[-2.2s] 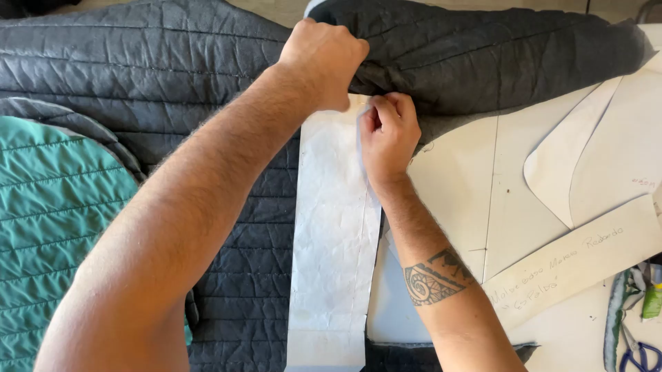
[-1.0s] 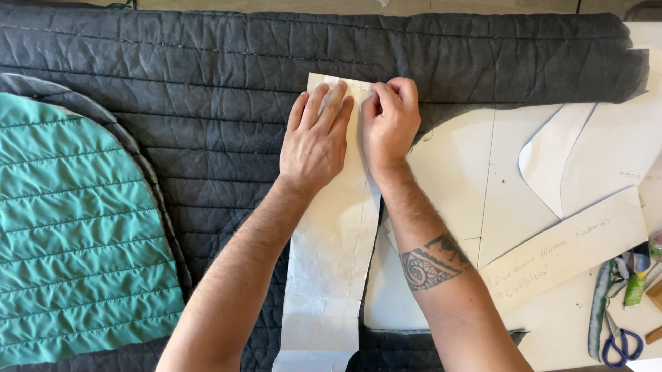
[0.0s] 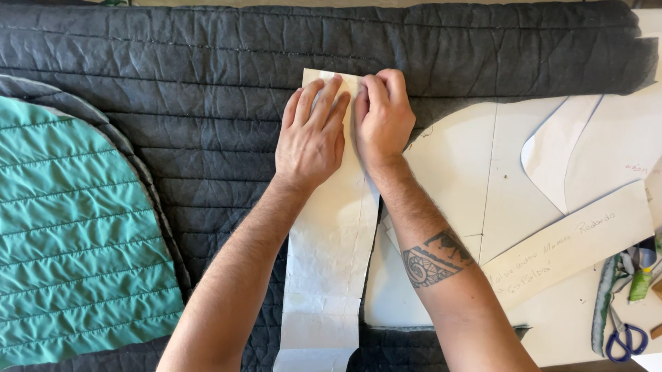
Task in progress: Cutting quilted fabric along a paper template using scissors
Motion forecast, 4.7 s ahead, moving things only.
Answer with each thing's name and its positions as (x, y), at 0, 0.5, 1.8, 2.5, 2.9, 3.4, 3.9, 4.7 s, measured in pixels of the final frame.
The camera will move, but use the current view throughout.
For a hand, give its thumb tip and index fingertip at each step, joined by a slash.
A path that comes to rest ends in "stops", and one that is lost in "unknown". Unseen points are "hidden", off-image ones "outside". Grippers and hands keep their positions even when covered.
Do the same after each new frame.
long white paper template: (329, 229) (330, 229) (336, 221) (336, 271) (329, 250) (322, 260) (316, 240) (316, 213)
left hand: (340, 120)/(345, 95) (340, 120)/(345, 94) (359, 136)/(354, 108) unknown
right hand: (368, 85)/(363, 83) (373, 86)/(368, 83) (382, 75)/(382, 80) outside/(344, 371) outside (350, 271)/(346, 265) (389, 168)/(388, 169) (370, 135)/(368, 136)

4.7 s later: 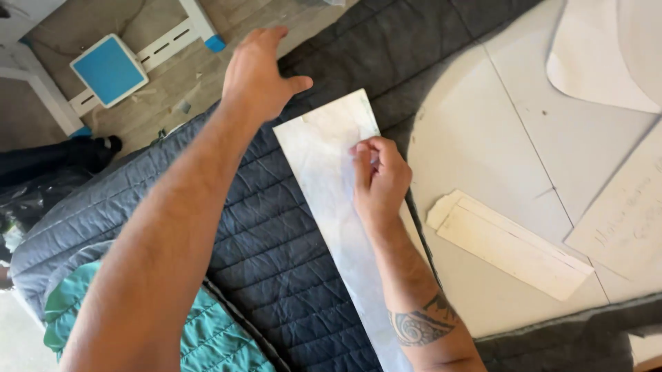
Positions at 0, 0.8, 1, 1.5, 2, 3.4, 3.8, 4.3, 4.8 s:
long white paper template: (346, 243) (348, 246) (355, 249) (359, 250) (359, 249) (359, 246) (359, 249) stops
dark grey quilted fabric: (259, 227) (255, 226) (259, 231) (266, 239) (266, 236) (268, 230) (270, 232) stops
left hand: (305, 80)/(284, 41) (331, 121)/(299, 65) (318, 115)/(316, 92) (311, 112)/(325, 104) (307, 115)/(322, 113) (341, 120)/(332, 115) (346, 119)/(348, 101) (353, 118)/(354, 96) (349, 117)/(344, 99)

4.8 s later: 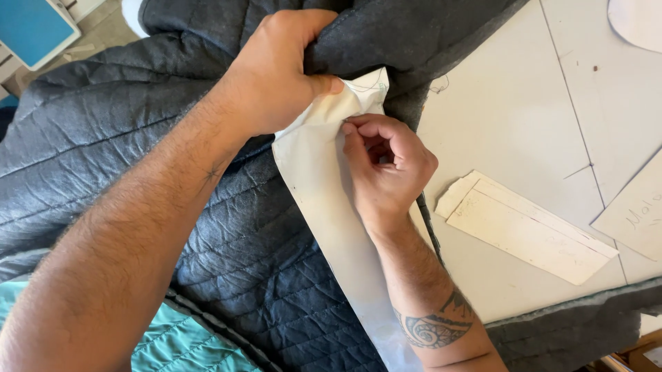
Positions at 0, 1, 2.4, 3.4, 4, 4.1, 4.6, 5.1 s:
long white paper template: (354, 243) (350, 242) (390, 254) (388, 266) (397, 271) (391, 267) (391, 265) (391, 256)
dark grey quilted fabric: (248, 232) (247, 230) (247, 230) outside outside outside outside outside
right hand: (352, 125)/(354, 131) (366, 128)/(365, 131) outside outside outside/(487, 365) outside/(476, 362) (471, 361)/(471, 343) (470, 351)/(464, 337)

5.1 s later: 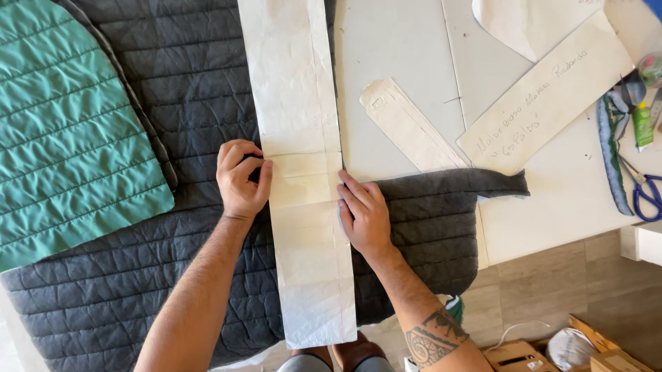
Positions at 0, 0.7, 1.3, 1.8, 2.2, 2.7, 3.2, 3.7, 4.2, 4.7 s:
long white paper template: (298, 129) (300, 137) (295, 132) (295, 127) (291, 131) (293, 143) (298, 137) (289, 143) (303, 147) (310, 166)
dark grey quilted fabric: (202, 145) (214, 222) stops
left hand: (270, 157)/(265, 167) (320, 190)/(309, 140) (323, 198)/(313, 146) (348, 224)/(334, 182) (349, 230)/(335, 188) (354, 230)/(341, 186) (353, 228)/(344, 187) (346, 226)/(335, 187) (345, 226)/(334, 187) (294, 244)/(288, 225)
right hand: (340, 198)/(338, 185) (341, 196)/(338, 186) (331, 276)/(332, 233) (415, 234)/(423, 221) (578, 119)/(587, 112) (586, 130)/(589, 124) (504, 114)/(503, 106) (585, 127)/(586, 126) (393, 264)/(383, 269) (346, 292)/(342, 284)

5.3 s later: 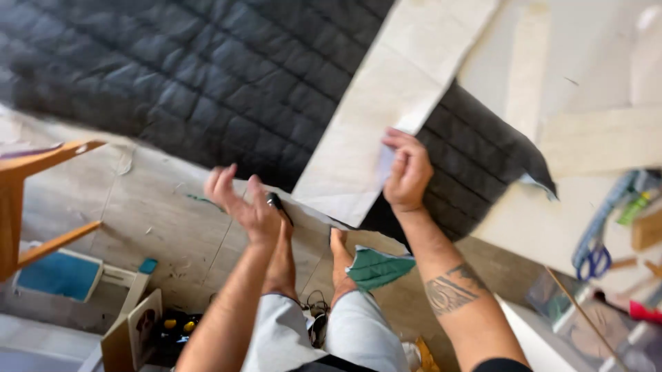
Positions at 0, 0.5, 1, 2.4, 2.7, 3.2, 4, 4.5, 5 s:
long white paper template: (419, 57) (416, 63) (414, 68) (383, 120) (380, 125) (379, 123) (383, 119) (402, 98) (436, 70)
dark grey quilted fabric: (238, 72) (297, 100) (293, 117) (279, 152) (278, 150) (278, 146) (282, 140) (407, 162) (407, 162)
left hand: (255, 178)/(233, 167) (318, 210)/(309, 200) (331, 204)/(310, 209) (335, 202)/(322, 208) (336, 203)/(322, 208) (333, 203)/(320, 203) (334, 197)/(318, 195) (339, 272)/(339, 273) (423, 170)/(410, 121)
right hand: (402, 151)/(394, 155) (398, 155)/(394, 159) (398, 154)/(393, 158) (341, 197)/(346, 199) (336, 201)/(340, 202) (338, 199)/(341, 201) (336, 200)/(340, 199) (373, 302)/(383, 308) (437, 299)/(433, 300)

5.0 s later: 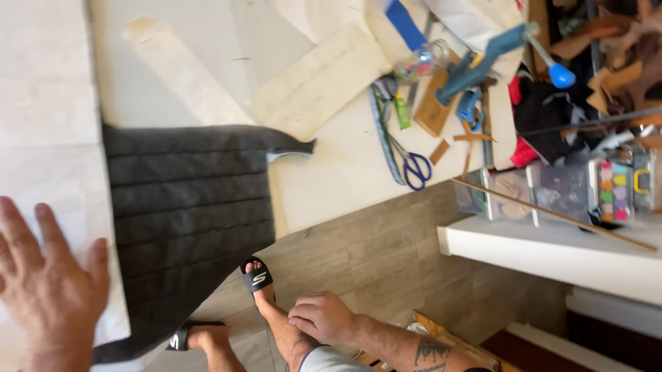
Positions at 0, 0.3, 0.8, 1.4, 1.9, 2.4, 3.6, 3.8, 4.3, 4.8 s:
long white paper template: (47, 134) (71, 125) (31, 95) (29, 315) stops
dark grey quilted fabric: (176, 217) (176, 217) (176, 217) (176, 217) outside outside outside outside outside outside
blue-handled scissors: (411, 163) (411, 163) (414, 161) (336, 257) outside outside outside outside outside (124, 366)
left hand: (102, 237)/(38, 204) (131, 228)/(73, 188) (135, 227)/(80, 189) (40, 314)/outside outside/(120, 326) outside (142, 365)/outside (141, 364)/outside (141, 369)/outside outside
right hand: (290, 318)/(292, 320) (366, 243)/(366, 227) (419, 182)/(419, 156) (337, 286)/(329, 251) outside outside outside outside outside (112, 364)/outside

